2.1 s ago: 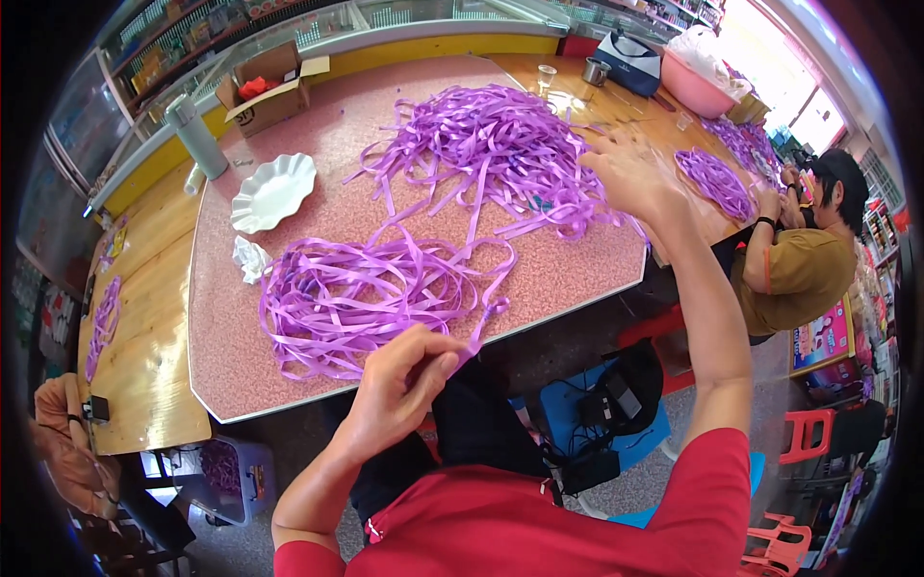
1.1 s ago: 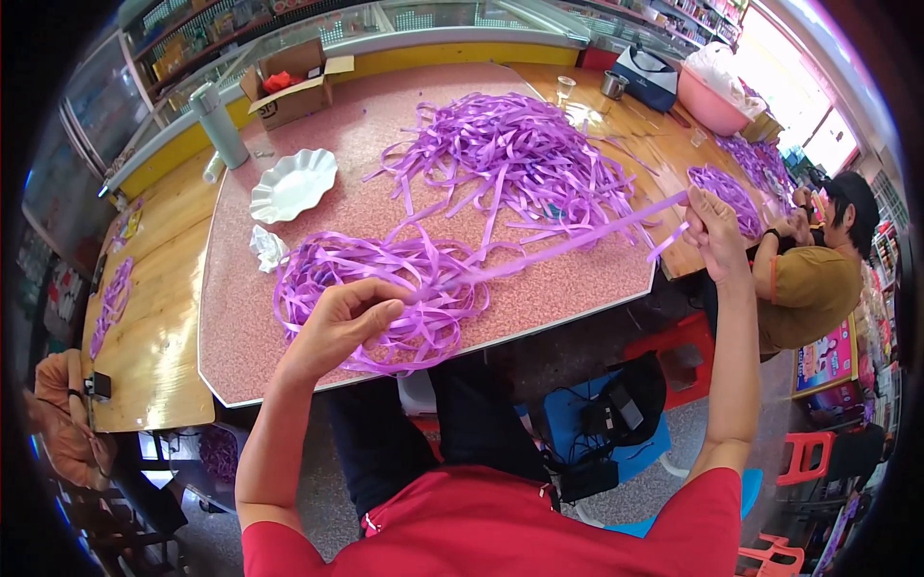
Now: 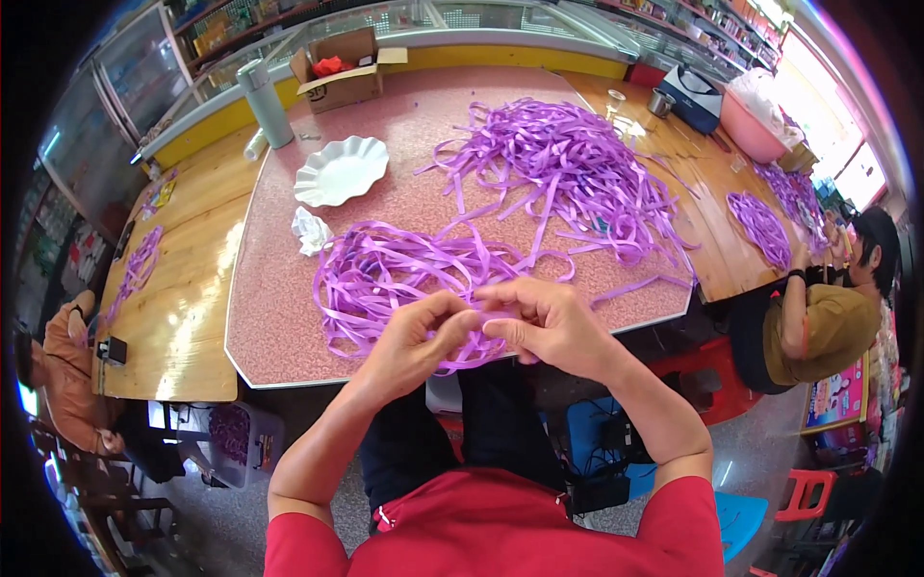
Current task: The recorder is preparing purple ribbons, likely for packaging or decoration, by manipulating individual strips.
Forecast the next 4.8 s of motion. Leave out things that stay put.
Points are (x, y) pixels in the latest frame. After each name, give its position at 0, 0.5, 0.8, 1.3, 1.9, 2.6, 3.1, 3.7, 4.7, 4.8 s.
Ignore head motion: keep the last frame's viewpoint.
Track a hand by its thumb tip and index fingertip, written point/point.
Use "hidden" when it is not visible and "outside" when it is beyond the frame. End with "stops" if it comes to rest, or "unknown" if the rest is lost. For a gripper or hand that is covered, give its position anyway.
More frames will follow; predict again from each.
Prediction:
purple ribbon strip: (488, 316) (545, 352) (551, 351) (495, 310) (497, 322) (512, 333) (507, 327) stops
left hand: (474, 316)/(470, 328) (359, 207)/(336, 188) (375, 213)/(358, 201) (487, 305)/(484, 355) (485, 322)/(489, 323) (494, 346)/(491, 342) (490, 343)/(494, 337) (499, 351)/(490, 344) (498, 336)/(489, 317) (497, 334)/(483, 311)
right hand: (492, 326)/(486, 322) (506, 290)/(507, 290) (513, 285)/(514, 284) (509, 322)/(504, 312) (513, 331)/(508, 318) (530, 328)/(520, 314) (513, 333)/(506, 331) (514, 337)/(509, 338) (508, 339)/(515, 332) (509, 338)/(515, 332)

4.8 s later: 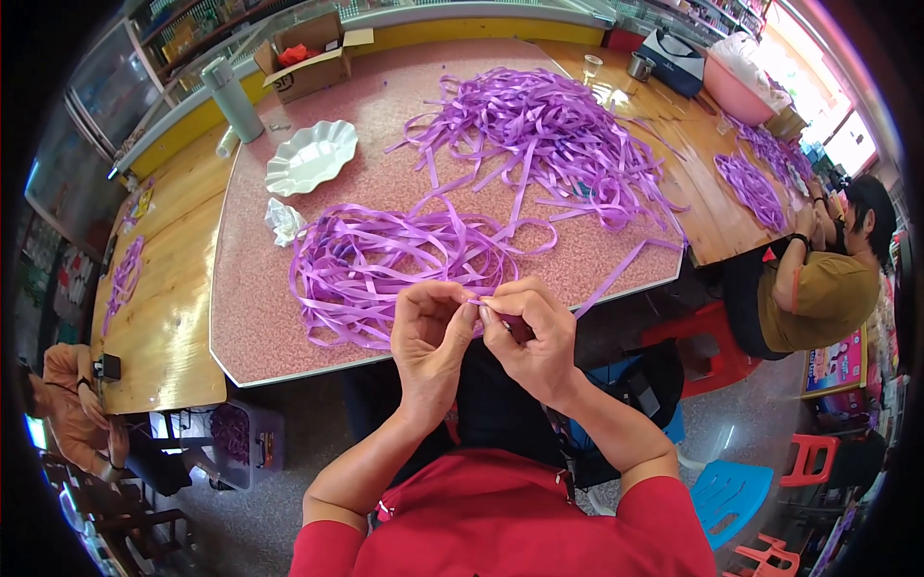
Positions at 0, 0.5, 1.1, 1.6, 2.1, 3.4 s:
purple ribbon strip: (476, 301) (483, 299) (486, 296) (515, 311) (518, 314) (480, 365)
left hand: (473, 308)/(455, 285) (479, 309)/(466, 292) (474, 307)/(473, 297) (479, 314)/(476, 304) (485, 316)/(481, 309) (467, 373)/(462, 369)
right hand: (486, 312)/(492, 304) (496, 306)/(493, 307) (498, 304)/(493, 299) (506, 315)/(500, 301) (512, 316)/(500, 304) (490, 365)/(506, 352)

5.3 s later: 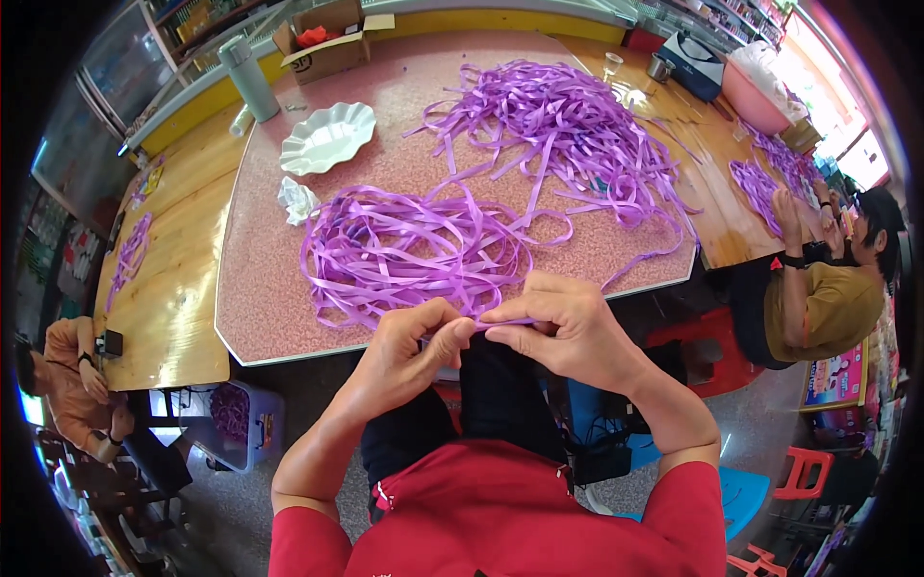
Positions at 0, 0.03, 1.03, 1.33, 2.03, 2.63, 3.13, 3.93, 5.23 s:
purple ribbon strip: (491, 323) (488, 324) (492, 322) (499, 319) (498, 317) (508, 305) stops
left hand: (468, 323)/(461, 341) (464, 322)/(457, 342) (478, 297)/(488, 330) (484, 304)/(488, 334) (489, 338)/(482, 329) (505, 325)/(495, 316) (481, 294)/(496, 296) (502, 310)/(489, 289) (497, 315)/(488, 307)
right hand: (501, 338)/(492, 317) (503, 336)/(495, 316) (517, 328)/(512, 312) (519, 327)/(515, 313) (524, 313)/(517, 310) (519, 307)/(511, 308) (521, 311)/(517, 302) (522, 304)/(517, 308) (519, 317)/(513, 303)

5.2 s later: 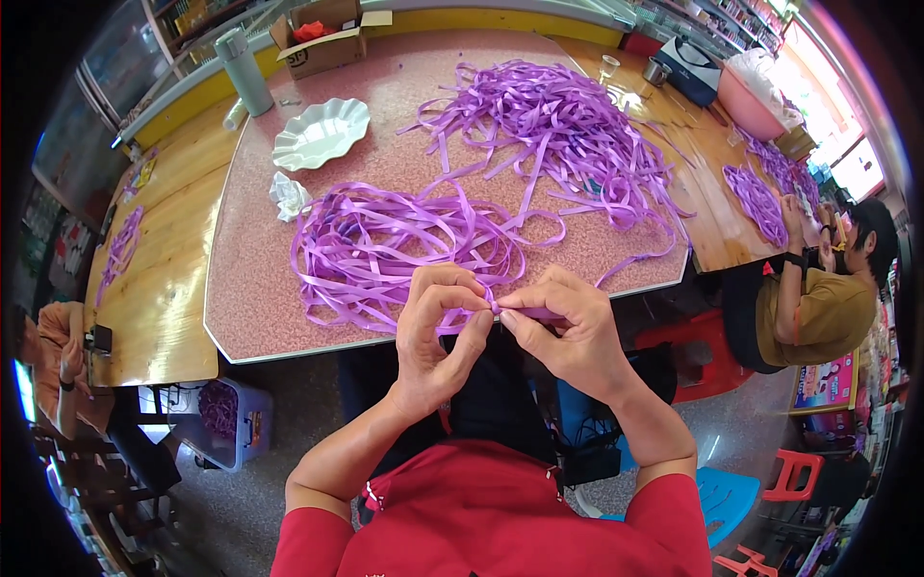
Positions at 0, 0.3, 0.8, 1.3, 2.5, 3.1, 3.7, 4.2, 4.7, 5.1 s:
purple ribbon strip: (500, 309) (503, 311) (508, 311) (508, 315) (450, 379) (562, 324) (570, 391) (533, 367) (482, 339) (439, 280)
left hand: (488, 315)/(480, 306) (491, 317)/(484, 310) (495, 321)/(488, 302) (490, 320)/(490, 308) (424, 391)/(413, 402) (440, 421)/(433, 415) (556, 381)/(581, 324) (514, 370)/(515, 355) (328, 393)/(321, 394) (220, 320)/(217, 324)
right hand: (511, 316)/(505, 303) (513, 320)/(511, 308) (518, 320)/(517, 313) (513, 325)/(510, 316) (478, 383)/(483, 376) (651, 270)/(644, 250) (559, 363)/(555, 343) (546, 365)/(538, 354) (635, 285)/(636, 283) (659, 254)/(657, 261)

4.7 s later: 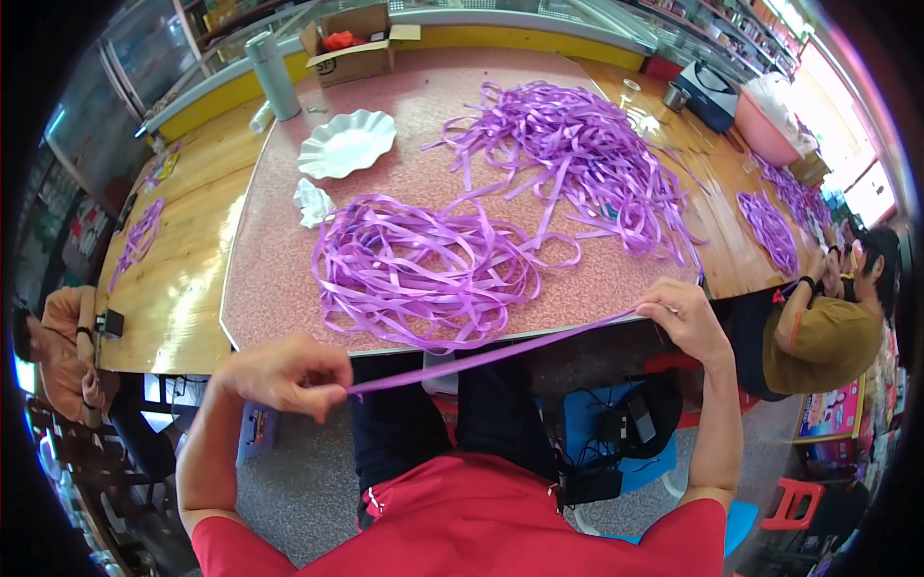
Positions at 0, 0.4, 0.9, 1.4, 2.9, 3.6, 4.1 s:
purple ribbon strip: (494, 355) (454, 296) (553, 291) (550, 329) (559, 325) (545, 330) (551, 322)
left hand: (341, 399)/(332, 399) (236, 319)/(233, 323) (243, 234)/(246, 217) (592, 335)/(613, 302) (442, 276)/(477, 270) (536, 344)/(542, 331) (525, 323)/(529, 318)
right hand: (643, 309)/(645, 307) (669, 279)/(666, 286) (662, 268)/(650, 263) (612, 348)/(614, 325) (698, 312)/(705, 283) (546, 342)/(547, 326) (568, 329)/(567, 314)

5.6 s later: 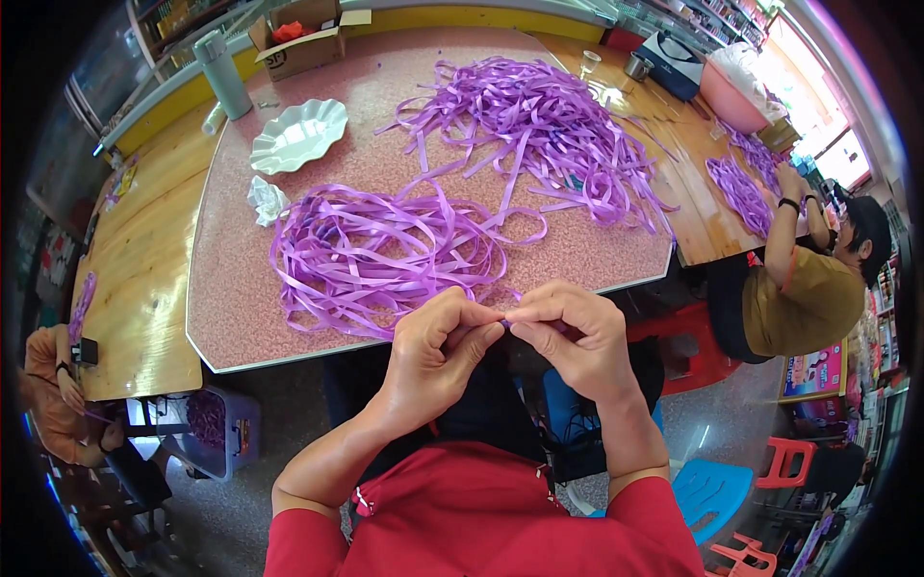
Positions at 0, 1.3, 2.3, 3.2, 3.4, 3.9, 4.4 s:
left hand: (498, 328)/(496, 323) (495, 317)/(491, 327) (477, 334)/(485, 324) (490, 315)/(513, 339) (492, 318)/(513, 340) (498, 321)/(502, 337) (501, 312)/(513, 336)
right hand: (521, 325)/(519, 316) (505, 330)/(510, 314) (495, 352)/(504, 335) (508, 344)/(521, 326) (509, 353)/(518, 333) (514, 347)/(523, 331) (516, 336)/(523, 325)

